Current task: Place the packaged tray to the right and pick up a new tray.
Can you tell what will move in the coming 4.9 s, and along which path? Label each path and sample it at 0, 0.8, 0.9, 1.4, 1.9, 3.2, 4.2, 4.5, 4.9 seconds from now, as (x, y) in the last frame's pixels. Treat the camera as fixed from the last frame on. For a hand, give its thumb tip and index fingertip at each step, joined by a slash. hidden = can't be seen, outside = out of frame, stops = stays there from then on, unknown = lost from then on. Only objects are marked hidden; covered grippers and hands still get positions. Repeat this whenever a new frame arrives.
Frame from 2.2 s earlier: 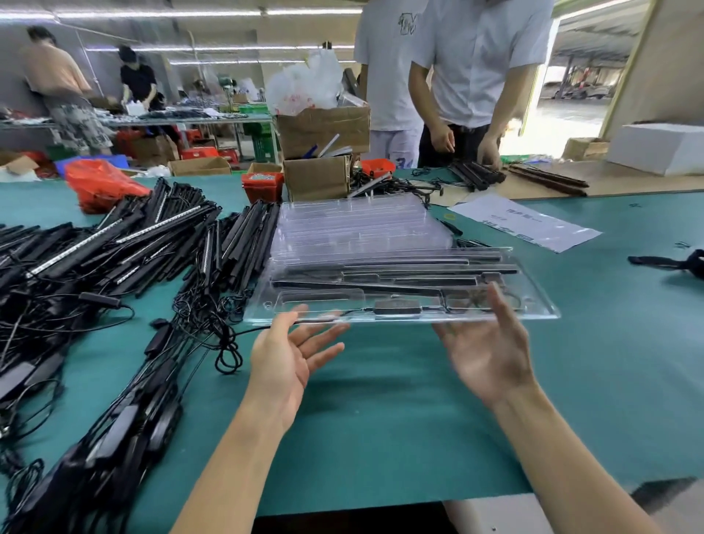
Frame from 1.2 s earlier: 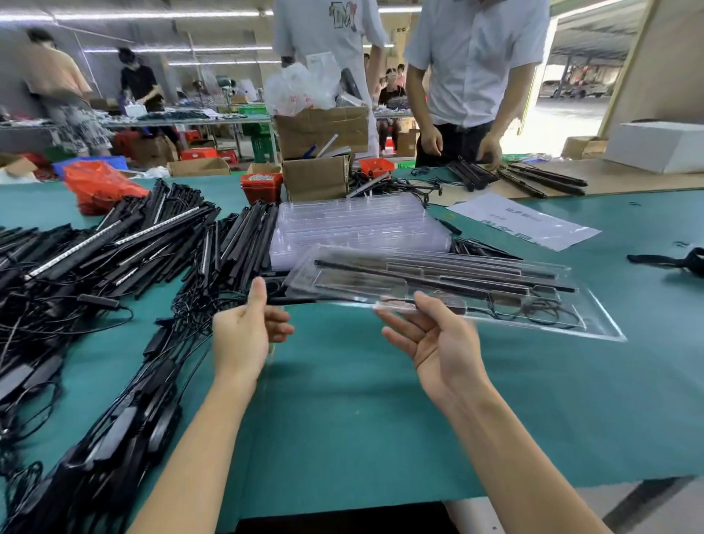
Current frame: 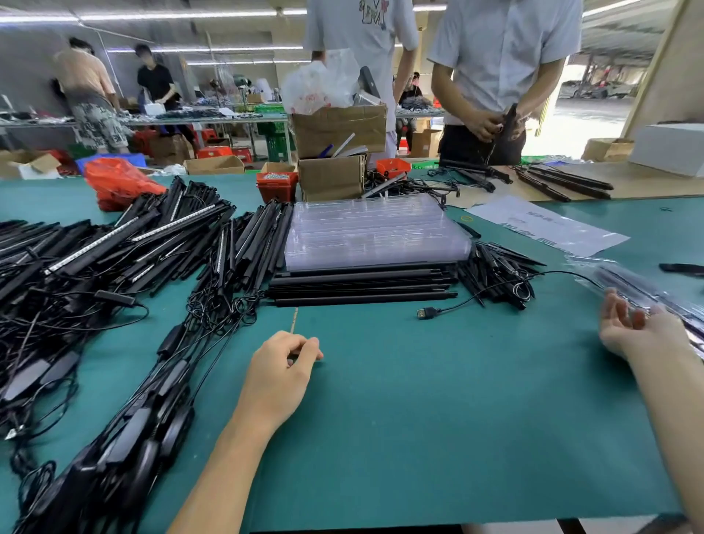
clear plastic tray packed with a light kit: (651, 303) (632, 296) stops
left hand: (314, 337)/(322, 360) (319, 345)/(326, 362) (322, 345)/(329, 363) (323, 345)/(330, 362) (334, 307)/(313, 278) (323, 257)/(314, 245) (340, 246)/(326, 253) (377, 249)/(360, 241) (403, 244)/(369, 244)
right hand: (650, 308)/(638, 311) (465, 286)/(462, 283) (528, 276)/(522, 261) (558, 288)/(569, 270) (416, 322)/(414, 327) (408, 321)/(415, 331) stops

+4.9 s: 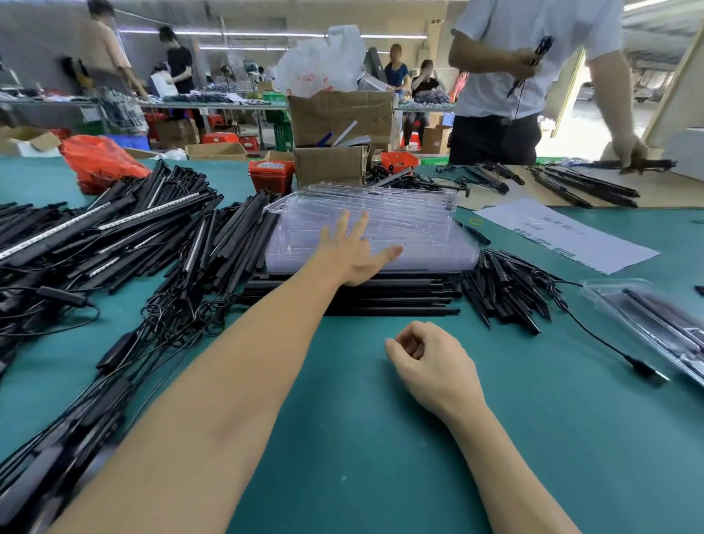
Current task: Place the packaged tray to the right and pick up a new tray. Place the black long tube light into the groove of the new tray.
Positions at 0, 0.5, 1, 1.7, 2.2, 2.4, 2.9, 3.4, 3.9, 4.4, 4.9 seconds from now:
open clear plastic tray: (363, 217) (373, 222) (357, 261) (388, 419) (373, 427) (364, 425) (367, 420) (369, 429) (375, 431) (353, 437) (358, 435)
long black tube: (367, 312) (367, 312) (367, 312) (367, 312) (367, 312) (367, 312) (367, 312) (367, 312) (359, 312) (375, 374) (346, 418)
left hand: (398, 250)/(361, 246) (419, 259)/(392, 223) (342, 296)/(374, 256) (244, 342)/(235, 338) (240, 363)/(248, 329) (290, 327)/(275, 303) (297, 340)/(276, 319) (287, 316)/(286, 303) (285, 311)/(283, 311) (265, 353)/(264, 362) (246, 383)/(245, 389)
right hand: (391, 341)/(401, 354) (389, 340)/(399, 354) (420, 323)/(407, 322) (531, 300)/(490, 306) (475, 337)/(499, 340) (467, 336)/(490, 332) (463, 339)/(485, 341) (461, 334)/(484, 336) (461, 334)/(483, 337) (455, 337)/(478, 339) (452, 337)/(478, 332)

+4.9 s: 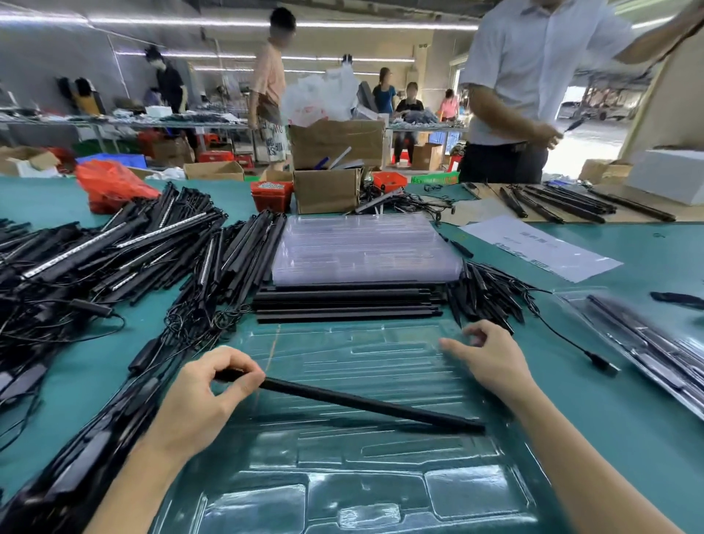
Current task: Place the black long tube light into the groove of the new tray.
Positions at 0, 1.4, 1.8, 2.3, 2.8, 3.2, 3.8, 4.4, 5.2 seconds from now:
open clear plastic tray: (357, 427) (355, 421) (354, 413) stops
short black pointed stake: hidden hidden (518, 317) (435, 436) (396, 439) (412, 437) stops
left hand: (262, 379)/(262, 383) (293, 417)/(285, 381) (297, 403)/(290, 373) (296, 402)/(290, 372) (296, 402)/(289, 371) (296, 401)/(289, 370) (187, 286)/(193, 290) (209, 292)/(193, 302) (208, 277)/(201, 270)
right hand: (438, 339)/(462, 335) (498, 322)/(500, 314) (527, 286)/(515, 284) (369, 426)/(378, 408) (389, 447)/(387, 440) (433, 333)/(438, 340) (463, 342)/(463, 348) (464, 338)/(462, 345) (463, 333)/(461, 345)

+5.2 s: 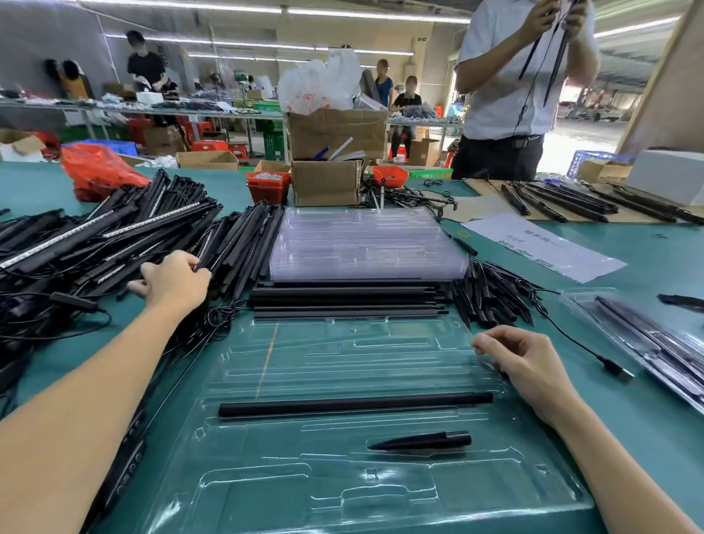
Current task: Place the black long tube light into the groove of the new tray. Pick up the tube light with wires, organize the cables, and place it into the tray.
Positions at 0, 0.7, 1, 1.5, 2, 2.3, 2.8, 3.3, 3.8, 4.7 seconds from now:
black folding tube light with cable: (207, 248) (213, 106) (378, 101) (518, 207) (459, 255) (436, 215) (334, 285) (277, 335) (330, 318) (348, 386)
left hand: (202, 270)/(195, 263) (194, 182)/(176, 150) (305, 224)/(302, 203) (366, 364)/(337, 342) (429, 399)/(414, 499) (326, 237)/(268, 303) (251, 193)/(266, 205) (160, 199)/(193, 228) (215, 299)/(251, 295) (227, 347)/(255, 347)
right hand: (473, 335)/(471, 347) (488, 326)/(479, 342) (459, 239)/(426, 230) (479, 210)/(472, 222) (426, 245)/(432, 260) (416, 242)/(418, 230) (337, 325)/(366, 324) (378, 351)/(385, 369) (431, 358)/(382, 276) (455, 265)/(420, 275)

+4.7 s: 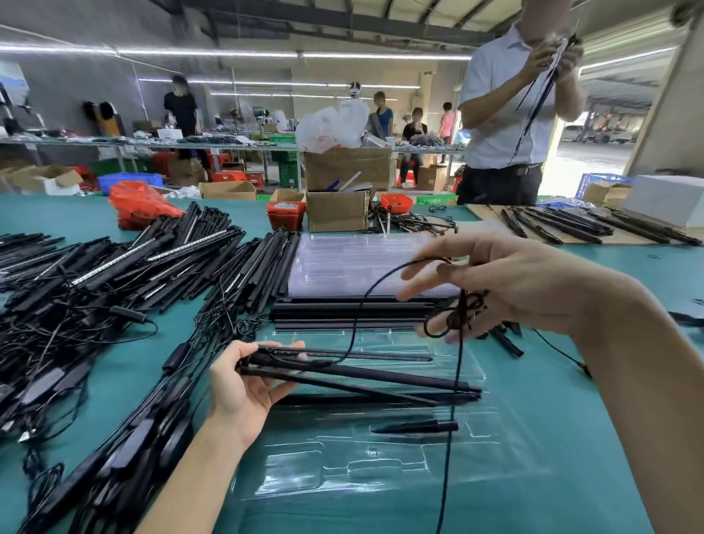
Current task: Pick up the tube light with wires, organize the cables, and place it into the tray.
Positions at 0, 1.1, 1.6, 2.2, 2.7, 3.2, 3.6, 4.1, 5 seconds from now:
black folding tube light with cable: (357, 372) (372, 399) (375, 415) (382, 417) (379, 417) (379, 423) (375, 424) (373, 418) (372, 414)
left hand: (260, 349)/(282, 349) (278, 367)/(271, 385) (319, 438)/(307, 410) (303, 428)/(309, 411) (311, 427)/(313, 421) (302, 427)/(301, 428) (298, 378)/(309, 385) (329, 410)/(312, 358) (345, 408)/(331, 357)
right hand: (435, 278)/(410, 286) (439, 220)/(440, 208) (409, 217)/(414, 222) (430, 214)/(425, 238) (458, 233)/(431, 207) (458, 208)/(459, 204) (444, 217)/(451, 265) (429, 233)/(437, 276) (425, 237)/(431, 284)

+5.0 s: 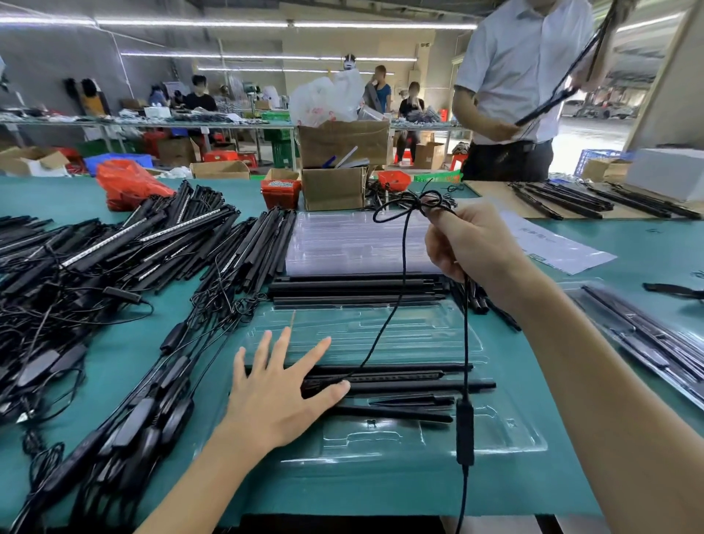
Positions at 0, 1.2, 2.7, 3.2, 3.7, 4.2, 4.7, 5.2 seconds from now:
black folding tube light with cable: (372, 388) (348, 389) (358, 387) (366, 386) (363, 385) (360, 386) (364, 387) (366, 389)
left hand: (344, 383)/(329, 334) (438, 429)/(437, 385) (348, 249)/(340, 247) (353, 394)/(368, 367) (365, 446)/(386, 440) (377, 479)/(381, 454) (365, 359)/(359, 327) (396, 328)/(403, 308)
right hand: (425, 207)/(431, 255) (416, 216)/(424, 262) (458, 272)/(433, 258) (471, 288)/(463, 263) (466, 304)/(432, 292) (459, 297)/(442, 310) (455, 307)/(451, 304) (392, 324)/(403, 310)

